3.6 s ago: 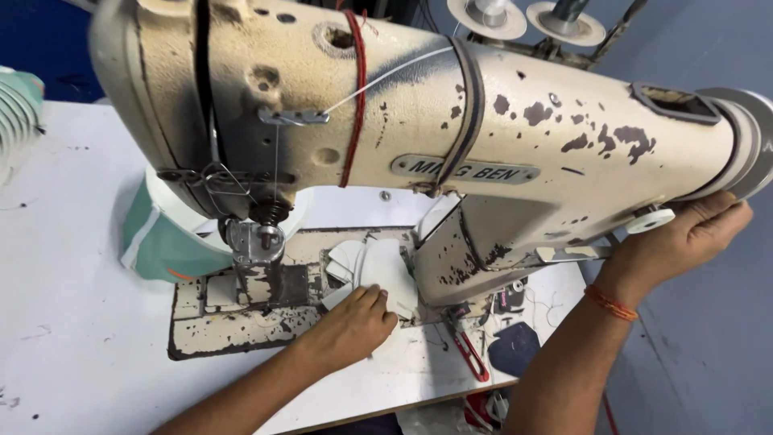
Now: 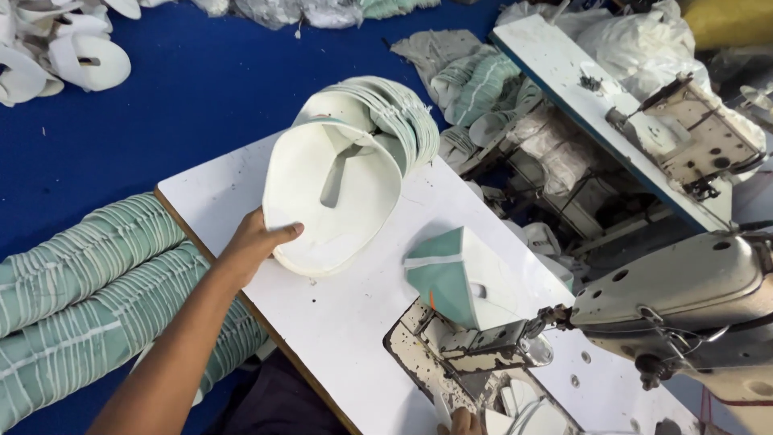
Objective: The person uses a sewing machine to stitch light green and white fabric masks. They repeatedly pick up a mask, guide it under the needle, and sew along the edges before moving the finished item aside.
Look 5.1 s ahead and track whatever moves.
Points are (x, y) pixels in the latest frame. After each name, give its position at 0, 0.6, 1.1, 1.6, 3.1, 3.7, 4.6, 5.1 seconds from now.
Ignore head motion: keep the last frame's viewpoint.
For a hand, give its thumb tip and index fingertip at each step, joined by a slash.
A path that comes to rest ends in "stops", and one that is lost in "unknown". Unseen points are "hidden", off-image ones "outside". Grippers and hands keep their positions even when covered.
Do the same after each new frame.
green and white fabric mask: (332, 199) (375, 279) (367, 287) (366, 286) (429, 351) (386, 382) (436, 375) (464, 348)
white curved fabric piece: (443, 412) (450, 408) (445, 413) (446, 414) (458, 421) (445, 396) (482, 406) hidden
left hand: (305, 233)/(291, 209) (336, 316)/(318, 273) (343, 367)/(342, 338) (342, 357)/(338, 333) (356, 368)/(375, 333) (381, 373)/(380, 370) (466, 374)/(458, 336) (513, 327)/(498, 326)
right hand: (445, 429)/(457, 418) (450, 424)/(463, 422) (445, 426)/(458, 420) (447, 427)/(458, 423) (460, 407)/(459, 380) (475, 385)/(459, 375) (455, 401)/(440, 383) (504, 347)/(478, 348)

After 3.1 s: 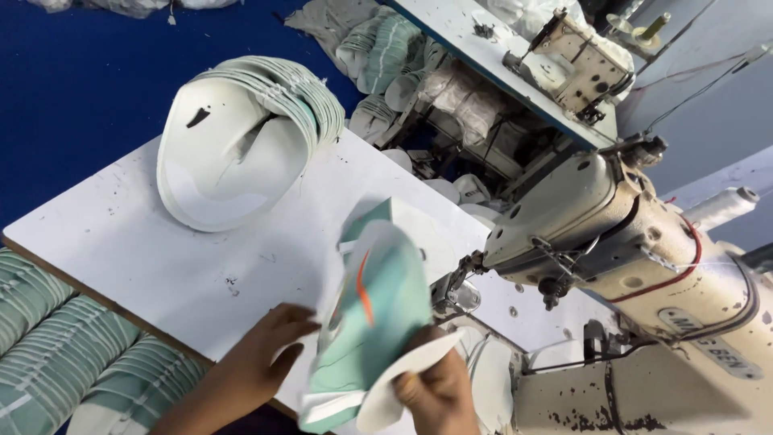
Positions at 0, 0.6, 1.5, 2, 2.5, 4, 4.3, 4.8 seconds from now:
green and white fabric mask: (368, 320) (329, 358) (380, 340) (407, 310) (410, 307) (407, 291) (410, 279) (415, 287)
white curved fabric piece: (405, 377) (397, 359) (427, 358) hidden hidden hidden hidden hidden
left hand: (302, 353)/(316, 316) (321, 351)/(322, 348) (405, 332)/(394, 299) (446, 281)/(433, 283) (440, 285)/(436, 282) (445, 265)/(442, 259) (445, 249)/(433, 246) (416, 342)/(419, 272)
right hand: (404, 364)/(402, 340) (422, 341)/(407, 336) (403, 361)/(389, 348) (443, 301)/(421, 307) (646, 422)/outside (433, 329)/(421, 331) (438, 314)/(424, 316) (452, 324)/(440, 322)

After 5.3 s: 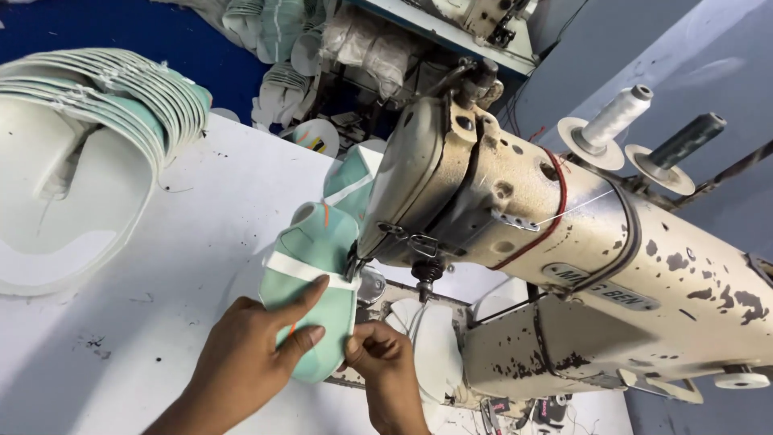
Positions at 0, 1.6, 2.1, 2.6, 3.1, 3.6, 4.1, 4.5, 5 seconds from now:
green and white fabric mask: (304, 284) (323, 267) (312, 205) (312, 260) stops
green and white fabric mask with black mark: (70, 193) (70, 193) (70, 193) (70, 193) (70, 193) (70, 193) (70, 193) (70, 193) (75, 210)
white curved fabric piece: hidden (448, 351) (448, 351) (448, 351) (448, 342) (442, 337) (378, 364) (319, 390) (338, 375)
left hand: (325, 335)/(327, 279) (340, 285)/(333, 233) (310, 254)/(272, 213) (429, 406)/(443, 364) (441, 383)/(446, 354) (420, 307)/(416, 307) (319, 415)/(332, 402) (135, 349)/(124, 330) (67, 258)/outside

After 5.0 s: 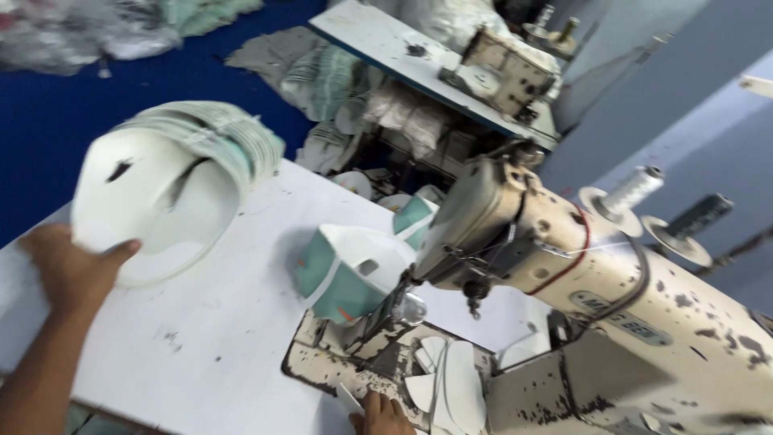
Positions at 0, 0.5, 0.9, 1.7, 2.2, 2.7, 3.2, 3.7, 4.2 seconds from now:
green and white fabric mask: (348, 271) (348, 271) (348, 271) (348, 271) (348, 271) (348, 271) (348, 271) (348, 271) (388, 236)
green and white fabric mask with black mark: (157, 205) (293, 297) (342, 321) (292, 379) (292, 412) (340, 366) (338, 353) (347, 349) (359, 330)
white curved fabric piece: (350, 398) (363, 390) (382, 379) (352, 372) (344, 343) hidden hidden hidden hidden
left hand: (136, 248)/(83, 232) (219, 369)/(212, 327) (224, 387)/(238, 369) (255, 369)/(239, 408) (254, 391)/(265, 393) (371, 318)/(348, 334) (382, 303)/(377, 304) (384, 308)/(378, 311) (381, 301)/(346, 309)

